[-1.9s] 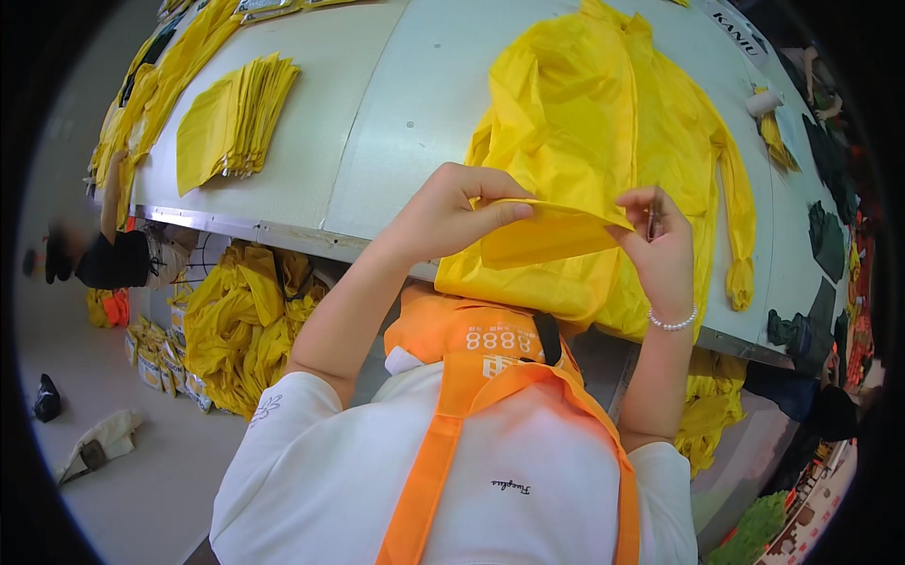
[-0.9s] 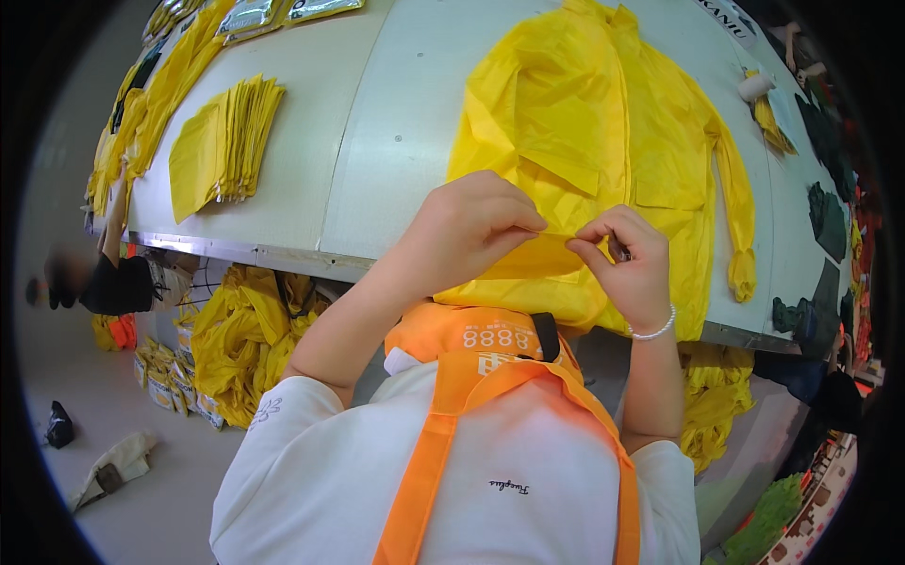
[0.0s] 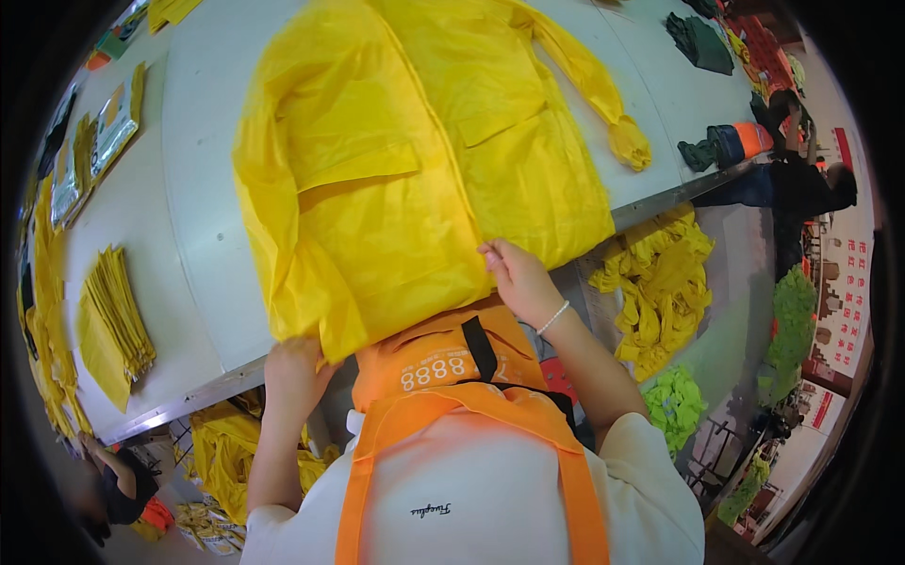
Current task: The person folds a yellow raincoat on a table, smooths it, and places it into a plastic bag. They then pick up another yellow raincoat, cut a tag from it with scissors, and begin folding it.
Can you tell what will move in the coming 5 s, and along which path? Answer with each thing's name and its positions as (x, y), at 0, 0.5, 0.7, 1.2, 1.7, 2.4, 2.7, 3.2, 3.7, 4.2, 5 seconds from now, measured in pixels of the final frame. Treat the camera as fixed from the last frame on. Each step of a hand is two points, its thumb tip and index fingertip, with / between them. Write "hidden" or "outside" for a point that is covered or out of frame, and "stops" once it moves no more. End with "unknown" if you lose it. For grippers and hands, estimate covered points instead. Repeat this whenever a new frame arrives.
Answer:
yellow raincoat: (417, 162) (444, 134) (475, 127) (518, 122) (551, 116) (566, 117) (570, 120) (566, 121) (573, 121) stops
small thread scissors: (564, 186) (593, 175) (588, 147) (634, 145) (635, 141) (656, 136) (665, 134) (659, 150) (658, 138) (656, 130) (669, 158)
left hand: (336, 362)/(320, 358) (369, 327)/(361, 336) (463, 277)/(448, 290) (622, 162)/(604, 146) (635, 164)/(627, 151) (611, 139)/(613, 126) (621, 139)/(623, 143) (617, 145)/(617, 151) (630, 144)/(619, 132) (625, 153)/(622, 144) (631, 157)/(624, 137)
right hand: (490, 256)/(486, 252) (584, 173)/(581, 169) (582, 145)/(578, 141) (626, 144)/(619, 152) (626, 136)/(625, 144) (645, 137)/(644, 130) (653, 142)/(646, 134) (649, 144)/(652, 140) (647, 137)/(645, 135) (643, 134)/(640, 140) (652, 154)/(655, 145)

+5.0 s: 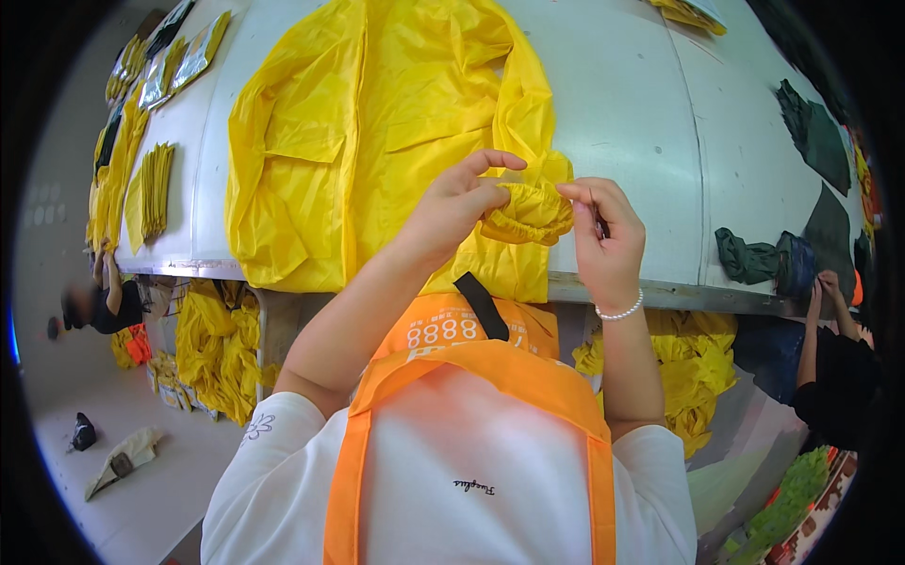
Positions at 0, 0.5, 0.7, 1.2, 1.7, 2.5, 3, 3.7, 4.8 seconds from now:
yellow raincoat: (389, 141) (388, 143) (386, 144) (390, 145) (379, 148) (388, 154) (377, 149) (370, 154) (366, 155)
small thread scissors: (600, 222) (571, 222) (573, 208) (578, 221) (571, 230) (636, 256) (566, 206) (532, 203) (532, 207)
left hand: (506, 199)/(522, 170) (529, 218)/(538, 219) (539, 215)/(538, 216) (547, 203)/(544, 201) (532, 225)/(532, 216) (523, 204)/(530, 213) (522, 215)/(521, 220) (504, 180)/(500, 187) (511, 186)/(510, 190)
right hand: (568, 206)/(568, 191) (565, 219)/(563, 201) (564, 207)/(574, 195) (576, 231)/(589, 222) (559, 243)/(567, 228) (593, 249)/(588, 228) (535, 200)/(537, 192) (534, 217)/(539, 200) (523, 218)/(533, 205)

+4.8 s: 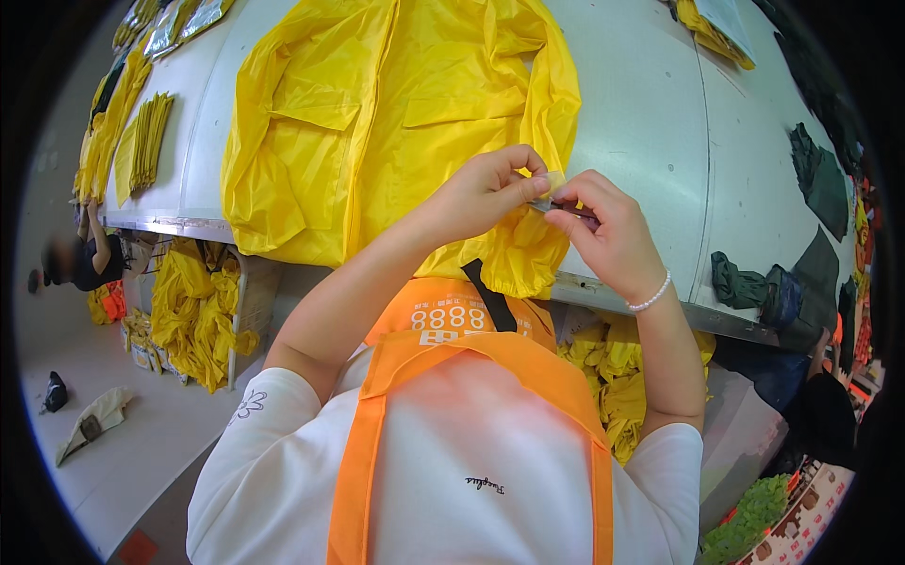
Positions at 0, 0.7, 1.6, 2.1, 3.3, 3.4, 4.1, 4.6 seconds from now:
yellow raincoat: (396, 127) (395, 127) (397, 130) (381, 137) (410, 120) (414, 121) (420, 126) (428, 130)
small thread scissors: (563, 209) (558, 209) (638, 208) hidden (674, 255) (676, 262) (619, 282) (607, 283)
left hand: (543, 184)/(539, 188) (537, 179)/(533, 186) (345, 309)/(333, 295) (553, 242)/(561, 150) (536, 226)/(567, 214) (540, 230)/(565, 226) (553, 243)/(561, 246) (558, 257)/(561, 258)
right hand: (553, 219)/(563, 207) (546, 218)/(554, 207) (609, 190)/(627, 186) (613, 177)/(627, 190) (630, 229)/(656, 264) (632, 236)/(656, 269) (610, 296)/(631, 272) (596, 293)/(620, 272)

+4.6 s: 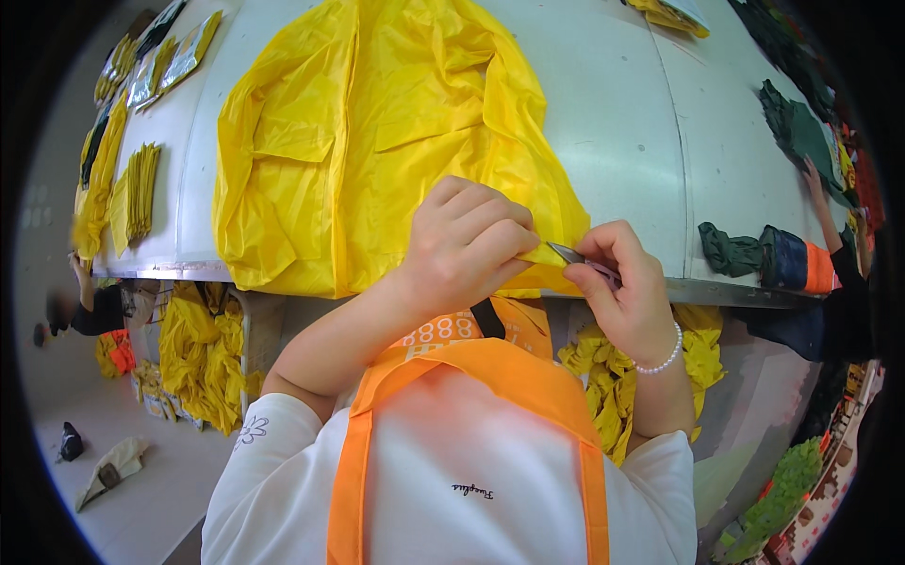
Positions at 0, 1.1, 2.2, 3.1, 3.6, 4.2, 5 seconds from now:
yellow raincoat: (379, 144) (365, 138) (256, 379) (455, 435) (158, 252) (287, 166) (242, 166)
small thread scissors: (580, 261) (670, 165) stops
left hand: (522, 242)/(521, 240) (332, 164)/(311, 171) (249, 474)/(247, 455) (130, 393)/(119, 359) (146, 338)/(139, 317) (210, 236)/(173, 244) (157, 174)/(158, 186)
right hand: (567, 271)/(588, 246) (458, 131)/(456, 125) (405, 389)/(410, 369) outside unknown

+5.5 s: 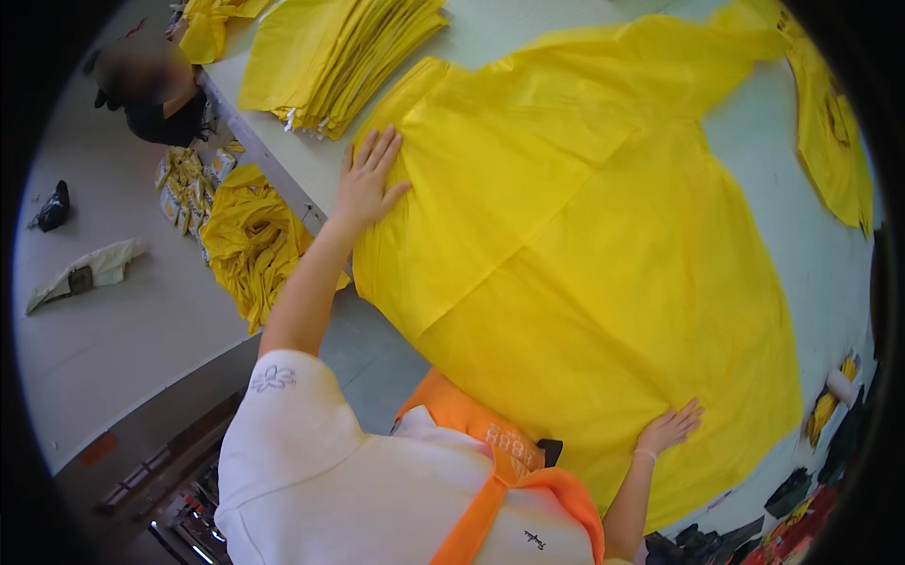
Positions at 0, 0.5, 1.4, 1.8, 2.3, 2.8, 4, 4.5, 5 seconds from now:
yellow raincoat: (580, 268) (610, 323) (649, 355) (625, 352) (600, 322) (658, 379) (660, 325) stops
left hand: (409, 179)/(397, 135) (378, 239)/(343, 223) (335, 222)/(337, 234) (311, 272)/(324, 269) (332, 283)/(324, 290) (327, 141)/(350, 148) (576, 362)/(612, 351) stops
right hand: (674, 407)/(698, 399) (633, 414)/(666, 410) (665, 510)/(662, 512) (623, 525)/(642, 517) (624, 513)/(635, 510) (732, 497)/(730, 499) (610, 386)/(618, 385) (628, 394)/(626, 396) (631, 408)/(633, 413)

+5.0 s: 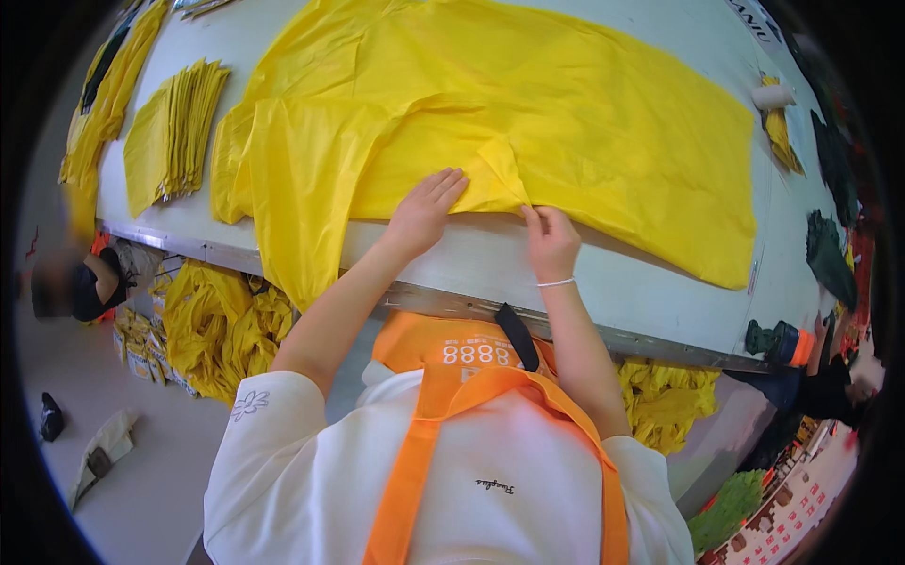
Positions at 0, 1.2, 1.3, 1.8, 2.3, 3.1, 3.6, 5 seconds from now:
yellow raincoat: (488, 127) (447, 134) (424, 138) (390, 150) (451, 139) (520, 133) (502, 119) (518, 148)
left hand: (442, 209)/(463, 180) (300, 245)/(271, 232) (270, 264)/(244, 263) (302, 254)/(333, 252) (265, 199)/(262, 190) (415, 145)/(406, 105) (411, 135)/(395, 91) (262, 186)/(257, 183)
right hand: (524, 211)/(534, 216) (535, 197)/(548, 182) (523, 179)/(536, 151) (415, 303)/(417, 272) (667, 192)/(683, 177) (687, 209)/(679, 219) (663, 187)/(673, 167) (704, 263)/(697, 233)

